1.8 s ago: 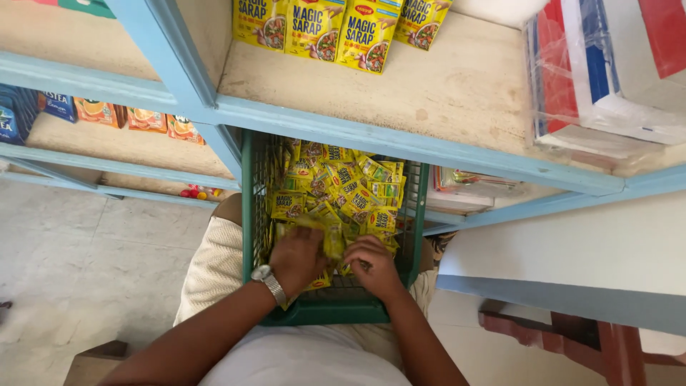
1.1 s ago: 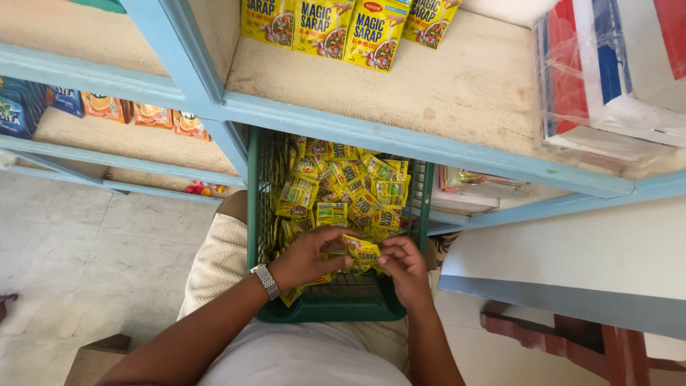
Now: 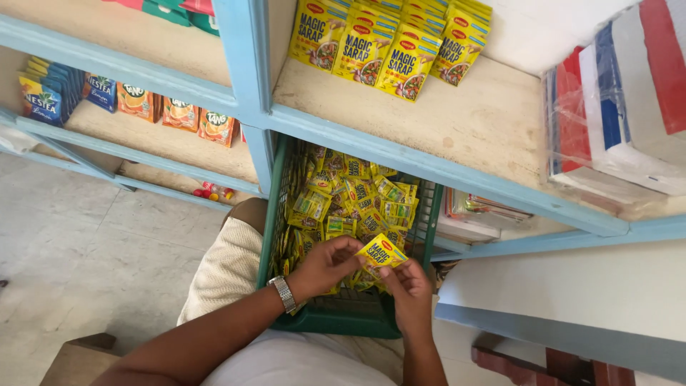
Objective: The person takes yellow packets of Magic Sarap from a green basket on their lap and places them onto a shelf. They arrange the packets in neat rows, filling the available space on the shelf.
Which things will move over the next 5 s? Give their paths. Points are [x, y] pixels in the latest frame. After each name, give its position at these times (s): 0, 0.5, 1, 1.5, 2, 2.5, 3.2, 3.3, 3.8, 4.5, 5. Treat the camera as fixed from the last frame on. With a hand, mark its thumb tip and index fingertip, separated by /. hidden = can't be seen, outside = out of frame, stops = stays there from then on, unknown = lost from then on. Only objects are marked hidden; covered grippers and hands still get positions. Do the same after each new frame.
yellow Magic Sarap packet: [382, 256] [388, 253] [416, 228] [465, 133] [460, 112] [461, 75] [452, 66] stops
left hand: [362, 261]/[365, 254] [366, 256]/[369, 244] [367, 256]/[389, 215] [438, 203]/[443, 141] [460, 179]/[440, 157] [479, 146]/[453, 124] [478, 147]/[456, 113] [477, 147]/[464, 107] [473, 149]/[457, 112] [472, 153]/[453, 115] [472, 149]/[462, 105]
right hand: [385, 271]/[388, 261] [404, 269]/[409, 256] [435, 243]/[442, 232] [480, 147]/[491, 147] [473, 125]/[480, 120] [471, 93]/[477, 89] [470, 90]/[472, 77] [466, 93]/[470, 75] [469, 94]/[466, 77] [467, 99]/[474, 72] [474, 98]/[480, 73]

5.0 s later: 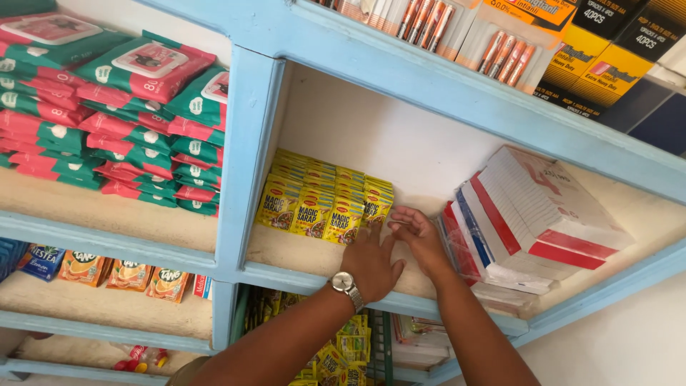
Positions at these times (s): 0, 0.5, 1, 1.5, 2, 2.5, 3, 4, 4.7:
yellow Magic Sarap packet: hidden hidden hidden hidden hidden outside [337, 371] [366, 354] [405, 250]
left hand: [403, 263]/[389, 232] [407, 271]/[407, 262] [408, 277]/[409, 267] [395, 356]/[405, 348] [355, 369]/[356, 364] outside/[331, 383] [339, 380]/[335, 365] [345, 366]/[346, 346] [377, 282]/[388, 250]
right hand: [396, 226]/[396, 209] [413, 216]/[421, 200] [423, 319]/[435, 308] outside/[344, 383] outside/[352, 380] outside/[339, 384] outside/[346, 373] [374, 370]/[372, 366] [415, 262]/[414, 262]

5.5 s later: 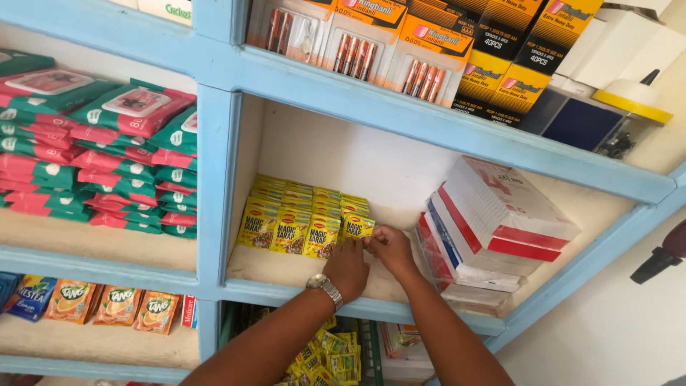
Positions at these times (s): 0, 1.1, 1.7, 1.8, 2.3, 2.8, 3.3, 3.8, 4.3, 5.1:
left hand: [367, 266]/[361, 245] [369, 263]/[358, 232] [370, 266]/[360, 240] [371, 267]/[361, 239] [371, 268]/[368, 239] [371, 273]/[367, 243] [372, 267]/[368, 243] [350, 340]/[364, 332] outside outside/[300, 371]
right hand: [366, 240]/[369, 240] [370, 235]/[370, 225] [364, 237]/[364, 226] [363, 237]/[362, 228] [369, 239]/[368, 229] [371, 243]/[366, 231] [380, 237]/[375, 225] [371, 343]/[370, 335] outside outside/[320, 377]

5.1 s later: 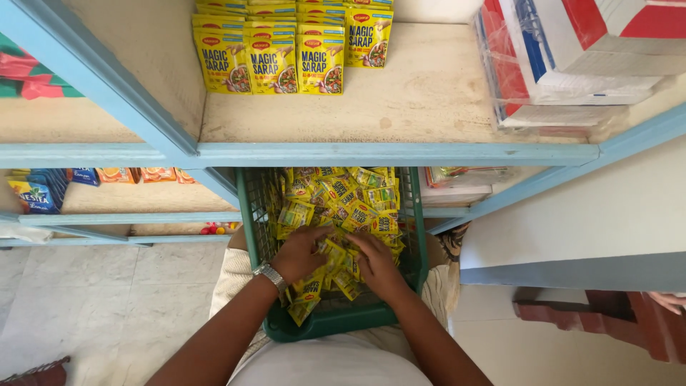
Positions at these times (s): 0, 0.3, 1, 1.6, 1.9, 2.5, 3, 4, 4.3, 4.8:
yellow Magic Sarap packet: [333, 253] [338, 247] [353, 239] [368, 222] [377, 179] [370, 91] [362, 61] [360, 51] [359, 54] [363, 51]
left hand: [324, 259]/[332, 228] [332, 242]/[338, 228] [342, 245]/[346, 229] [339, 241]/[343, 211] [340, 229]/[338, 170] [355, 143]/[341, 85] [366, 121]/[353, 82] [379, 121]/[350, 77] [376, 121]/[349, 79] [371, 127]/[348, 86]
right hand: [360, 257]/[350, 236] [353, 257]/[352, 231] [367, 249]/[364, 235] [387, 230]/[388, 223] [395, 192]/[404, 185] [394, 101]/[396, 101] [387, 72]/[387, 72] [383, 61]/[394, 52] [384, 66]/[396, 57] [402, 88]/[409, 82]

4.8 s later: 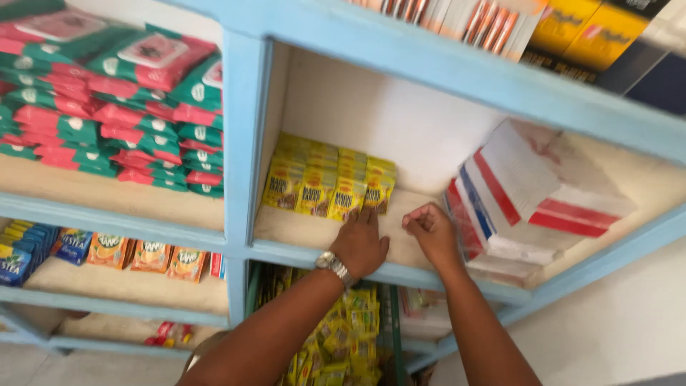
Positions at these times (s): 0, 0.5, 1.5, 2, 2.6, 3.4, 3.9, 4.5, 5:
yellow Magic Sarap packet: hidden hidden [349, 343] [338, 350] [344, 336] [359, 331] [352, 374] [368, 353] [360, 337]
left hand: [387, 240]/[372, 210] [398, 253]/[412, 233] [331, 352]/[332, 338] [333, 370]/[337, 328] [342, 352]/[341, 314] [355, 339]/[353, 319] [334, 337]/[326, 301] [353, 352]/[369, 329] [348, 338]/[346, 334]
right hand: [406, 218]/[412, 215] [397, 320]/[401, 312] [372, 369]/[367, 343] [348, 355]/[349, 329] [357, 351]/[358, 322] [363, 349]/[364, 350] [356, 378]/[361, 363] [373, 353]/[373, 331] [388, 344]/[374, 342]

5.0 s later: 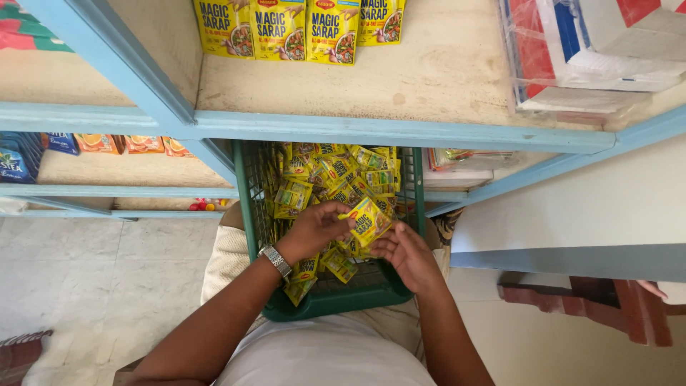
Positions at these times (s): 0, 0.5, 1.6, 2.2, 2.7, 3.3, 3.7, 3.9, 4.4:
yellow Magic Sarap packet: [367, 221] [364, 219] [402, 132] [402, 62] [387, 31] [383, 18] [380, 17] [378, 14] [374, 17]
left hand: [352, 224]/[352, 218] [357, 240]/[359, 215] [362, 177]/[365, 142] [413, 140]/[388, 93] [418, 105]/[380, 65] [418, 85]/[378, 42] [416, 86]/[372, 44] [415, 86]/[372, 44] [413, 86]/[375, 52]
right hand: [399, 227]/[384, 224] [379, 234]/[380, 225] [421, 144]/[433, 117] [416, 80]/[427, 59] [401, 45]/[411, 26] [394, 37]/outside [387, 40]/outside [387, 43]/outside [391, 53]/[413, 20]

